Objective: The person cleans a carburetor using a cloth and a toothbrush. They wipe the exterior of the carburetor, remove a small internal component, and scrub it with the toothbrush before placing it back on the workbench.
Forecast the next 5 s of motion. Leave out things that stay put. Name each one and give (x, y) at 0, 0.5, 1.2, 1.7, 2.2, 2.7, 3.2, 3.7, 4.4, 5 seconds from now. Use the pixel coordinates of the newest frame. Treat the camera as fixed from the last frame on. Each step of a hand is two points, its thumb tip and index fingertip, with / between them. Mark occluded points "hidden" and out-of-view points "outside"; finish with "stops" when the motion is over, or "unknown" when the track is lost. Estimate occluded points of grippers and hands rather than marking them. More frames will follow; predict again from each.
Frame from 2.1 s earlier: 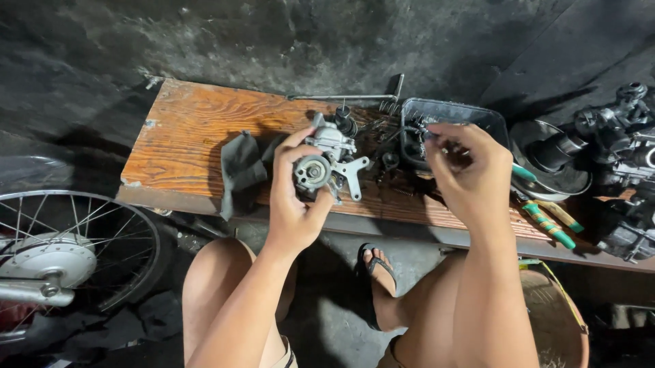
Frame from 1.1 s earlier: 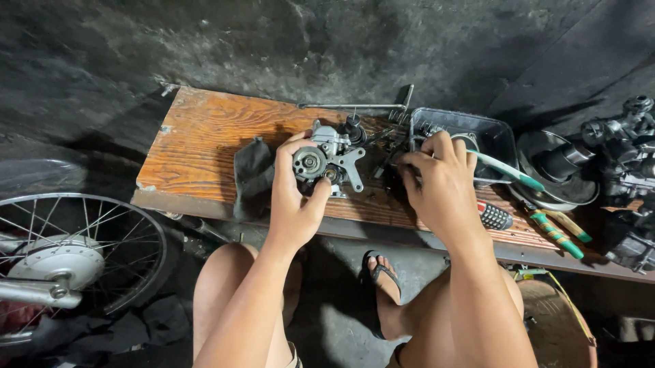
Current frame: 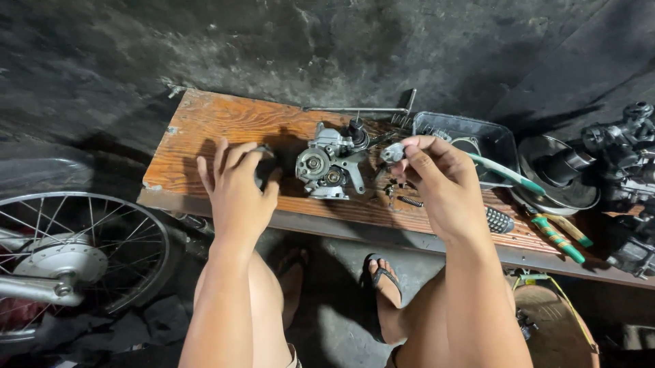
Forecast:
small silver metal cover: (393, 153) (357, 159) (440, 160) (483, 144) (387, 147) (382, 158) (464, 140) (481, 117) (486, 117) (481, 128)
dark gray cloth: (264, 167) (249, 172) (431, 156) (457, 167) (267, 146) (259, 169) stops
green and white toothbrush: (499, 170) (499, 170) (499, 170) (499, 170) (499, 170) (499, 170) (489, 162) (501, 148) (511, 145) (511, 149)
left hand: (273, 180)/(266, 162) (255, 173)/(246, 162) (396, 129)/(395, 106) (436, 136)/(447, 129) (254, 142)/(258, 136) (393, 172)/(388, 141) (461, 146)/(451, 134) (480, 130)/(471, 109) (487, 126)/(482, 108) (480, 136)/(474, 106)
right hand: (410, 150)/(400, 146) (374, 149)/(370, 142) (448, 162)/(461, 139) (498, 151)/(499, 137) (403, 152)/(408, 140) (392, 164)/(402, 153) (500, 166)/(502, 159) (510, 159)/(504, 151) (530, 162)/(526, 158) (525, 169)/(526, 162)

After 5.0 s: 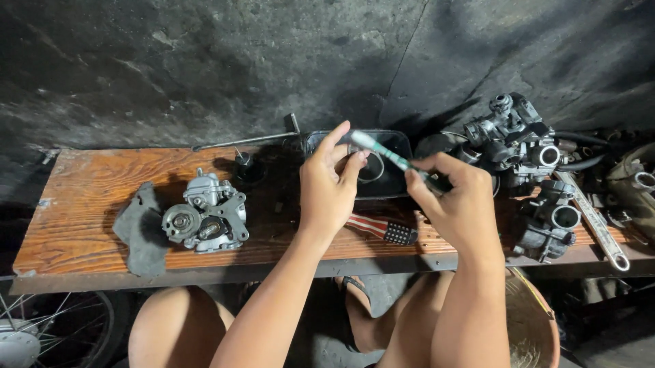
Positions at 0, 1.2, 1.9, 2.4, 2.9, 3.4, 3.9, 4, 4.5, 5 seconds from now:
small silver metal cover: (354, 149) (350, 143) (346, 139) (346, 136) (349, 134) (351, 139) (350, 138) (351, 137) (343, 132) (353, 134)
green and white toothbrush: (397, 160) (396, 160) (401, 156) (400, 153) (395, 178) (398, 152) (399, 158) (398, 163) (413, 150) (411, 145)
left hand: (360, 155)/(350, 124) (357, 151)/(350, 135) (351, 147)/(342, 136) (350, 141)/(340, 132) (354, 141)/(345, 131) (344, 137)/(347, 132) (342, 132)/(343, 143) (342, 132)/(342, 140) (334, 133)/(335, 132) (360, 141)/(352, 131)
right hand: (412, 180)/(413, 172) (409, 176)/(413, 169) (416, 170)/(417, 162) (413, 173)/(414, 165) (396, 183)/(400, 179) (409, 166)/(409, 154) (411, 171)/(416, 162) (406, 175)/(413, 166) (424, 166)/(428, 156) (427, 166)/(419, 152)

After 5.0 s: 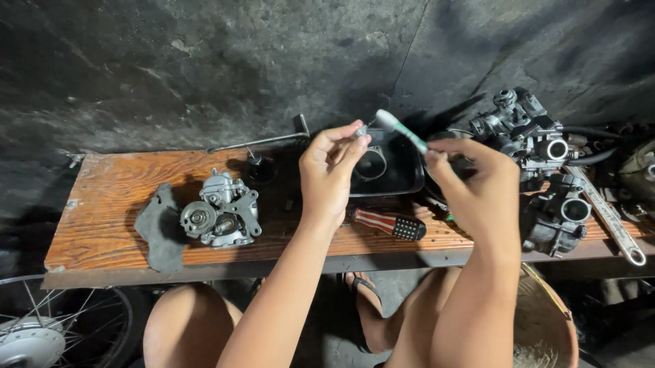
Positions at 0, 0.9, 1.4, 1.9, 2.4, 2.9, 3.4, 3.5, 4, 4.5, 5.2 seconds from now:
small silver metal cover: (359, 132) (366, 137) (369, 140) (365, 139) (367, 142) (373, 146) (381, 153) (378, 154) hidden hidden (192, 217)
dark gray cloth: (162, 227) (162, 227) (162, 227) (162, 227) (162, 227) (162, 227) (162, 227) (162, 227) (162, 227) (162, 227) (159, 210)
green and white toothbrush: (416, 140) (406, 158) (415, 145) (400, 160) (403, 153) (402, 169) (401, 193) stops
left hand: (367, 138)/(359, 129) (381, 156)/(351, 110) (382, 158)/(352, 111) (378, 156)/(350, 110) (375, 159)/(350, 111) (387, 153)/(375, 142) (380, 140)/(371, 142) (375, 138)/(370, 142) (365, 148)/(349, 120) (360, 153)/(338, 114) (161, 231)/(150, 218)
right hand: (432, 161)/(424, 148) (424, 172)/(423, 164) (430, 165)/(431, 154) (415, 172)/(414, 162) (418, 169)/(416, 159) (414, 178)/(416, 163) (373, 169)/(383, 140) (371, 165)/(379, 142) (359, 201)/(364, 192) (360, 204)/(373, 197) (197, 232)/(198, 209)

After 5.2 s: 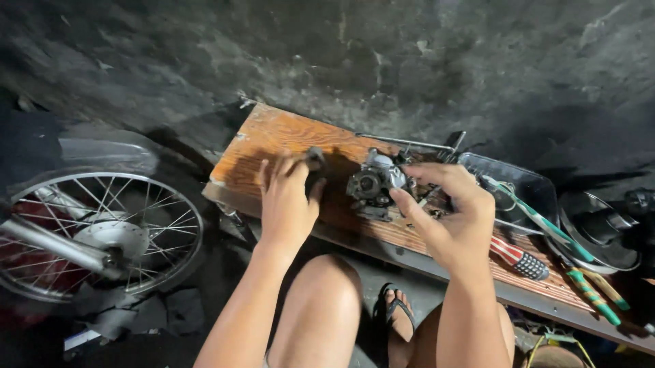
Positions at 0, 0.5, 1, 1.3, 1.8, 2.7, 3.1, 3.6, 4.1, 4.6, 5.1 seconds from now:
small silver metal cover: (397, 178) (401, 204) (407, 238) (458, 249) (482, 235) (502, 139) (497, 139) (503, 134) (495, 143) (486, 152) (477, 162)
dark gray cloth: (313, 166) (373, 183) (393, 206) (420, 266) (483, 245) (491, 171) (483, 173) (520, 152) (491, 173) (488, 178) (489, 183)
left hand: (320, 182)/(315, 169) (381, 213)/(369, 183) (388, 195)/(388, 210) (422, 236)/(439, 222) (477, 224)/(477, 247) (500, 126)/(500, 141) (493, 128)/(493, 143) (504, 125)/(502, 132) (472, 168)/(490, 173) (491, 172)/(488, 170) (475, 165)/(472, 161)
right hand: (395, 191)/(407, 173) (371, 204)/(384, 198) (405, 246)/(420, 230) (460, 259)/(478, 236) (467, 258)/(493, 194) (514, 134)/(505, 159) (510, 137)/(502, 158) (559, 153)/(569, 117) (485, 166)/(498, 134) (536, 157)/(519, 132) (481, 184)/(505, 164)

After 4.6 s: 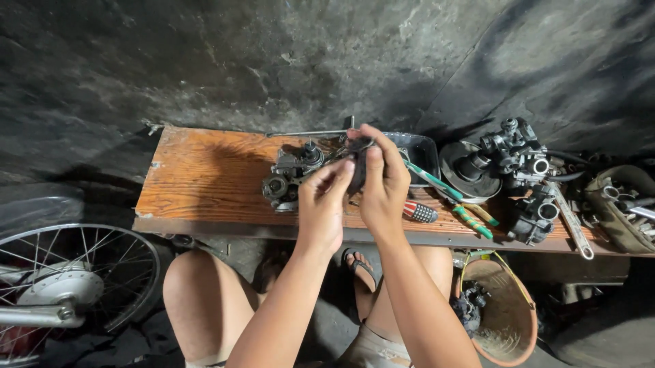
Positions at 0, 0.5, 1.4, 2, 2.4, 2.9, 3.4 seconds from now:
small silver metal cover: (355, 142) (347, 153) (355, 152) (361, 151) (364, 147) stops
dark gray cloth: (358, 164) (365, 165) (368, 174) (379, 168) (380, 173) (391, 162) (383, 173)
right hand: (377, 145)/(364, 127) (353, 171)/(364, 152) (363, 176)/(360, 165) (364, 170)/(374, 152) (365, 167)/(370, 156) (385, 151)/(383, 139) (372, 161)/(375, 154)

